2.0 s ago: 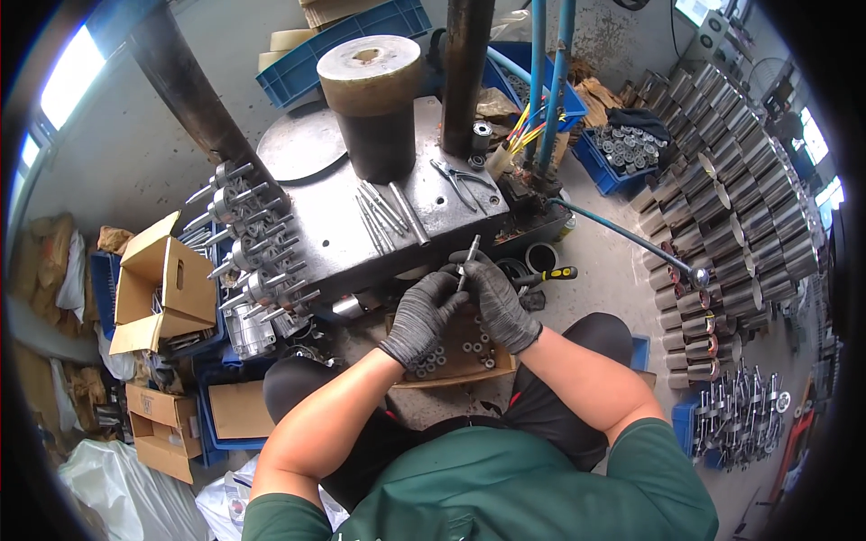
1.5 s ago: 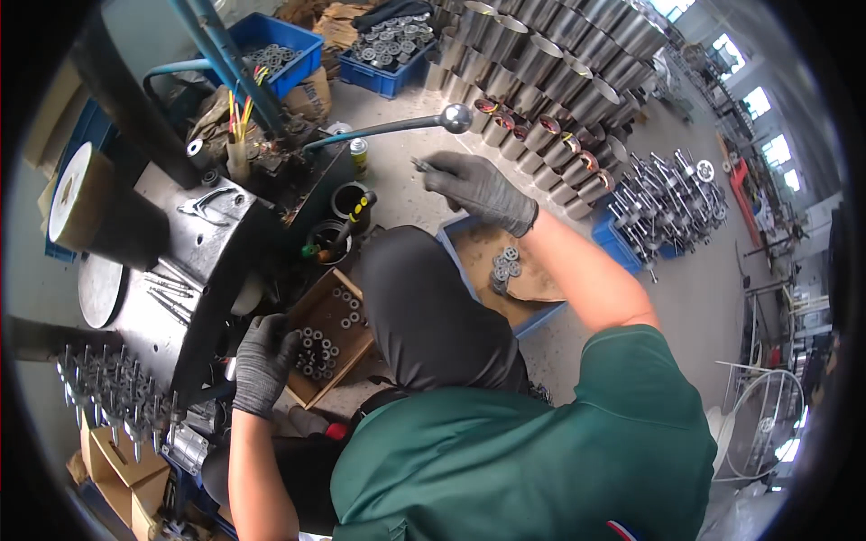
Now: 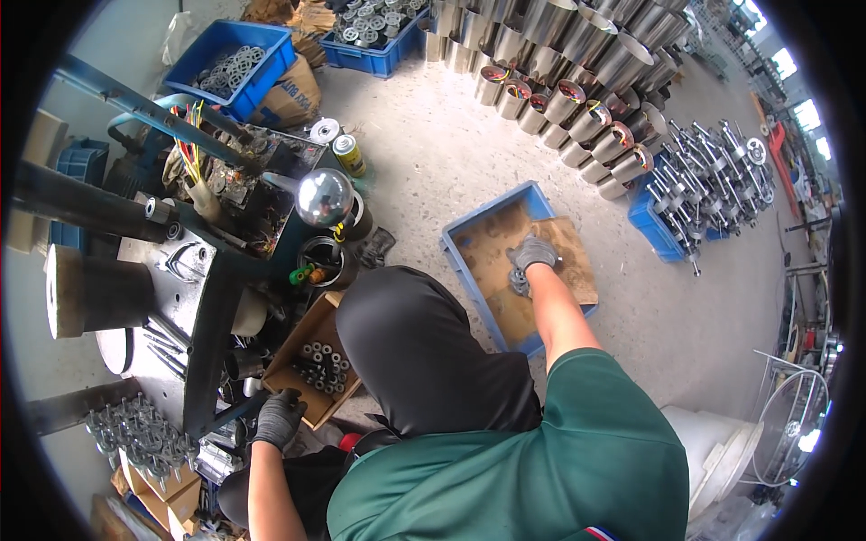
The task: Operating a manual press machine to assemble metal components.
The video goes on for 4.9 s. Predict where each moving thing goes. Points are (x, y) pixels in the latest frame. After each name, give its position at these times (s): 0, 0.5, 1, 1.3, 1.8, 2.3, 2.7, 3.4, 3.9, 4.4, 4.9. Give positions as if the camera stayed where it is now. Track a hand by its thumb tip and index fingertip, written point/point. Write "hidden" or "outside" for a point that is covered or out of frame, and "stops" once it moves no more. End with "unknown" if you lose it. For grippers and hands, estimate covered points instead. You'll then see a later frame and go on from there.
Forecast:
blue press lever with chrome ball knob: (292, 185) (292, 185) (292, 185) (292, 185) (292, 185) (292, 185) (292, 185) (276, 182) (190, 132) (205, 124) (236, 165)
steel pressing sleeve tube: (169, 330) (169, 330) (169, 330) (169, 330) (169, 330) (165, 330) (168, 319) (76, 337) hidden hidden hidden
thin steel shaft: hidden (550, 289) (475, 302) (246, 366) (239, 327) (224, 314) (226, 305) (122, 339) (48, 290) (54, 275) hidden
small metal ring: hidden hidden hidden hidden (240, 327) (219, 312) (222, 303) (120, 339) hidden hidden hidden
perforated metal disc: hidden (537, 266) (451, 278) (165, 397) (51, 345) (45, 307) stops
left hand: (303, 407)/(297, 395) (306, 398)/(299, 387) (322, 375)/(312, 353) (284, 369)/(273, 332) (268, 335)/(269, 326) (231, 317)/(235, 306) (240, 310)/(237, 295) (138, 339)/(103, 326) (41, 287)/(29, 292) (48, 268)/(30, 262) (44, 262)/(32, 256)
right hand: (512, 252)/(533, 236) (548, 258)/(542, 262) (483, 287)/(442, 224) (202, 382)/(182, 325) (73, 321)/(76, 270) (64, 282)/(58, 258) (54, 240)/(48, 237) (330, 208)/(323, 191) (64, 127)/(125, 49) (116, 88)/(135, 71) (196, 122)/(192, 98)

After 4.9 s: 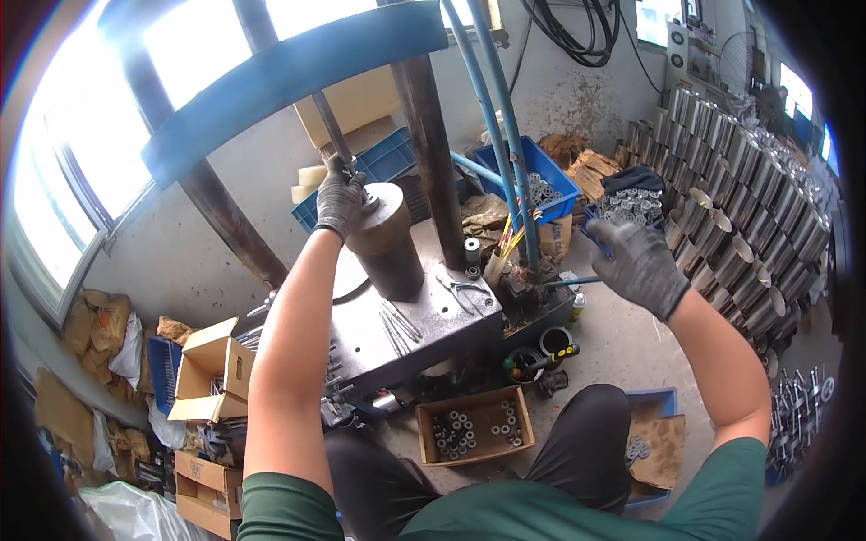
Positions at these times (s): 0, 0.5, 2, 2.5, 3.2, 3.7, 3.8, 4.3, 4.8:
blue press lever with chrome ball knob: (582, 280) (583, 324) (569, 258) (585, 330) (586, 328) (586, 324) stops
steel pressing sleeve tube: (332, 127) (336, 127) (344, 134) (341, 134) (346, 146) (351, 151) stops
left hand: (361, 178)/(354, 161) (362, 177)/(352, 158) (371, 184)/(363, 163) (369, 183)/(360, 163) (356, 180)/(353, 165) (355, 181)/(364, 172) stops
right hand: (601, 252)/(596, 235) (609, 380)/(616, 376) (586, 179)/(585, 153) (615, 397)/(618, 388) (615, 393)/(619, 385) (619, 388)/(614, 377) (622, 372)/(615, 359) stops

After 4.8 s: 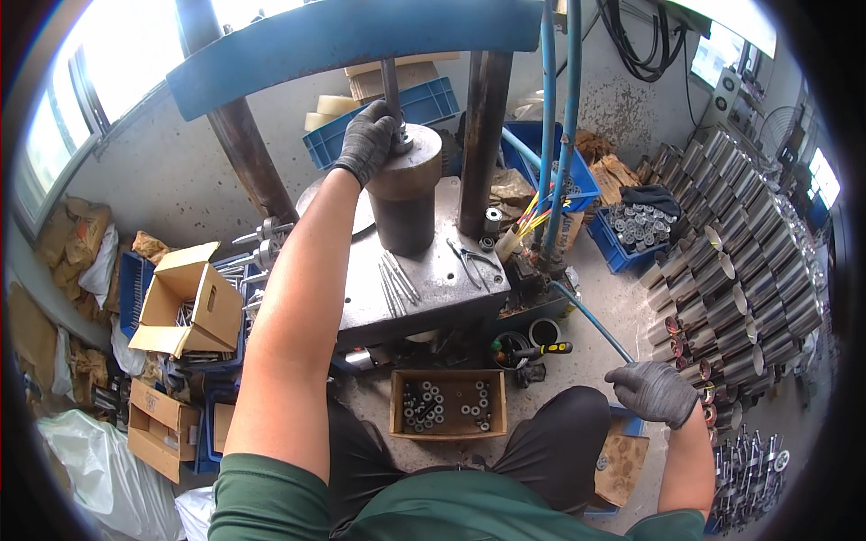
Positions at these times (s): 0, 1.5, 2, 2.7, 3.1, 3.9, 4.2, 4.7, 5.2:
blue press lever with chrome ball knob: (598, 323) (600, 249) (615, 277) (599, 304) (598, 303) (615, 312) stops
steel pressing sleeve tube: (391, 89) (489, 201) (422, 282) (432, 279) stops
thin steel shaft: hidden hidden (441, 331) (298, 304) (267, 276) (259, 281) stops
small metal ring: hidden hidden (439, 320) (308, 303) (277, 273) hidden hidden hidden hidden
perforated metal disc: (402, 143) hidden (446, 332) (313, 307) (269, 276) (261, 281) stops
thin steel shaft: hidden hidden hidden (381, 286) (381, 286) (381, 286) (387, 279) (369, 290) (421, 326)
left hand: (391, 123)/(403, 114) (471, 208)/(464, 185) (439, 308)/(445, 310) (284, 291)/(292, 293) (247, 281)/(255, 280) (417, 315)/(419, 278) (408, 326)/(422, 294) (383, 314)/(389, 296) (429, 318)/(423, 300)
right hand: (621, 388)/(614, 375) (628, 166)/(632, 167) (651, 229)/(654, 226) (625, 311)/(626, 299) (624, 318)/(626, 307) (482, 420)/(476, 409) (460, 407)/(461, 397) (445, 413)/(447, 405) (488, 334)/(483, 325)

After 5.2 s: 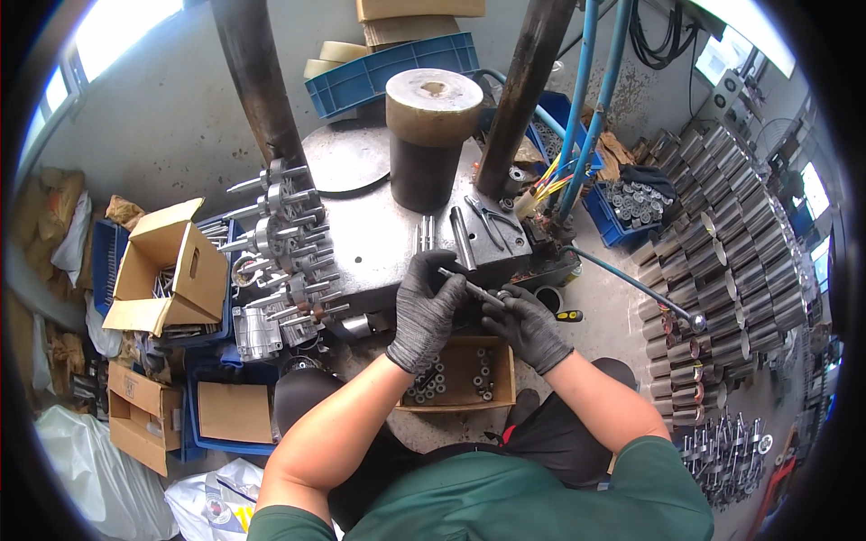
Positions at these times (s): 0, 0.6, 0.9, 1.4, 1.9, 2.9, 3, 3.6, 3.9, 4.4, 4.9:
thin steel shaft: (471, 287) (494, 313) (500, 317) (498, 316) (504, 295) (617, 355) (616, 372) hidden hidden hidden hidden
small metal ring: hidden (502, 281) (494, 284) (499, 293) (490, 295) hidden hidden hidden hidden hidden hidden
left hand: (460, 279)/(452, 259) (500, 321)/(498, 308) (495, 343)/(495, 329) (495, 336)/(486, 323) (488, 323)/(483, 309) (410, 268)/(413, 243) (411, 267)/(411, 241) (375, 250)/(368, 234) (376, 251)/(367, 236) (377, 251)/(369, 236) (370, 254)/(364, 239)
right hand: (509, 299)/(504, 289) (509, 283)/(504, 269) (502, 288)/(495, 272) (510, 284)/(494, 278) (499, 291)/(484, 285) (592, 341)/(586, 346) (596, 360)/(591, 366) (598, 438)/(598, 438) (589, 430)/(592, 429) (578, 432)/(592, 430) (576, 422)/(579, 433)

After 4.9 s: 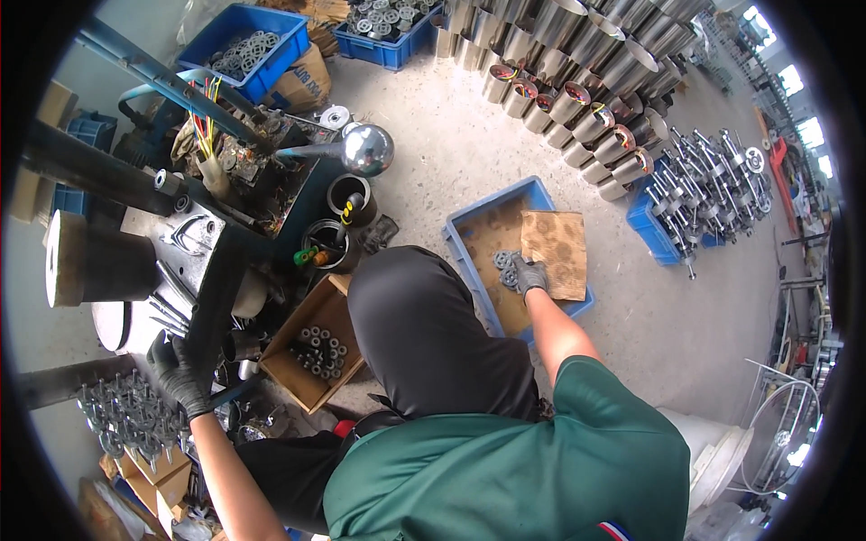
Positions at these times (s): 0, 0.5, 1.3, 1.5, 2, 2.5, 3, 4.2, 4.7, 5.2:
blue press lever with chrome ball knob: (319, 149) (319, 149) (319, 149) (319, 149) (319, 149) (319, 149) (319, 149) (272, 130) (249, 94) (256, 115)
steel pressing sleeve tube: (176, 283) (176, 283) (176, 283) (176, 283) (176, 283) (176, 283) (173, 282) (64, 359) hidden hidden
thin steel shaft: hidden (549, 285) (436, 293) (388, 296) (241, 301) (254, 285) (235, 276) (75, 304) (53, 247) hidden
small metal ring: hidden (548, 285) (431, 290) (382, 291) (231, 292) (256, 287) (229, 273) (72, 314) hidden hidden
perforated metal disc: hidden (548, 262) (238, 360) (231, 340) (176, 299) (63, 271) (46, 251) (44, 263) stops
left hand: (175, 340)/(163, 335) (176, 335)/(163, 328) (229, 354)/(254, 329) (237, 329)/(237, 326) (280, 311)/(270, 280) (277, 295)/(283, 291) (245, 281)/(248, 270) (77, 297)/(60, 295) (47, 238)/(37, 245) (52, 224)/(41, 224)
right hand: (508, 257)/(524, 260) (553, 254)/(539, 254) (276, 366)/(217, 338) (255, 340)/(207, 316) (186, 299)/(188, 261) (77, 267)/(79, 222) (55, 249)/(54, 225) (246, 79)/(222, 65) (161, 34)/(173, 14) (187, 53)/(190, 28)

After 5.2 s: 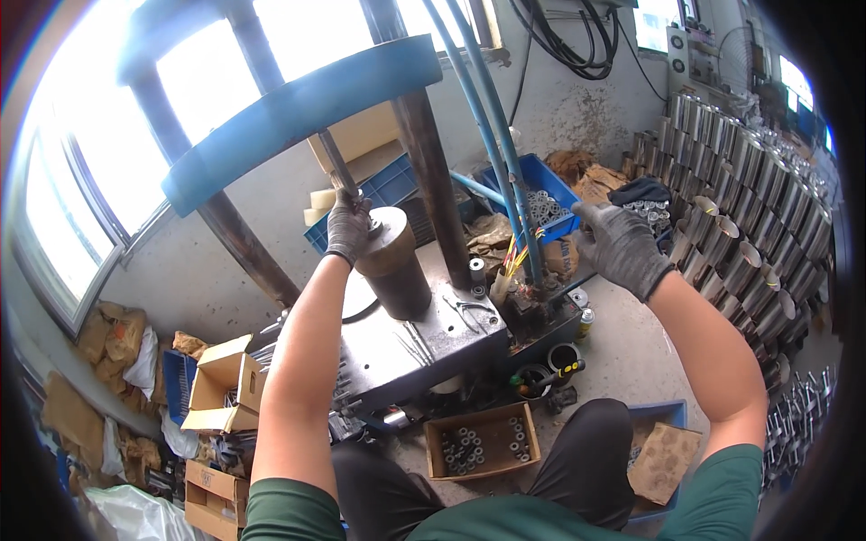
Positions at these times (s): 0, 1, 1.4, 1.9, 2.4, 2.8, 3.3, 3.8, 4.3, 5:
blue press lever with chrome ball knob: (574, 284) (587, 345) (589, 342) (574, 277) (589, 336) (587, 333) (591, 344) (592, 336) (588, 332) (573, 292)
steel pressing sleeve tube: (336, 160) (335, 162) (344, 168) (344, 168) (342, 164) (341, 170) (345, 174) (351, 179) (349, 183) (345, 183)
right hand: (578, 234)/(579, 216) (614, 412)/(616, 405) (615, 404)/(621, 399) (583, 209)/(578, 197) (623, 394)/(620, 385) (620, 388)/(613, 375) (619, 410)/(624, 404) (620, 399)/(614, 386) (623, 386)/(615, 374) (597, 242)/(594, 233)

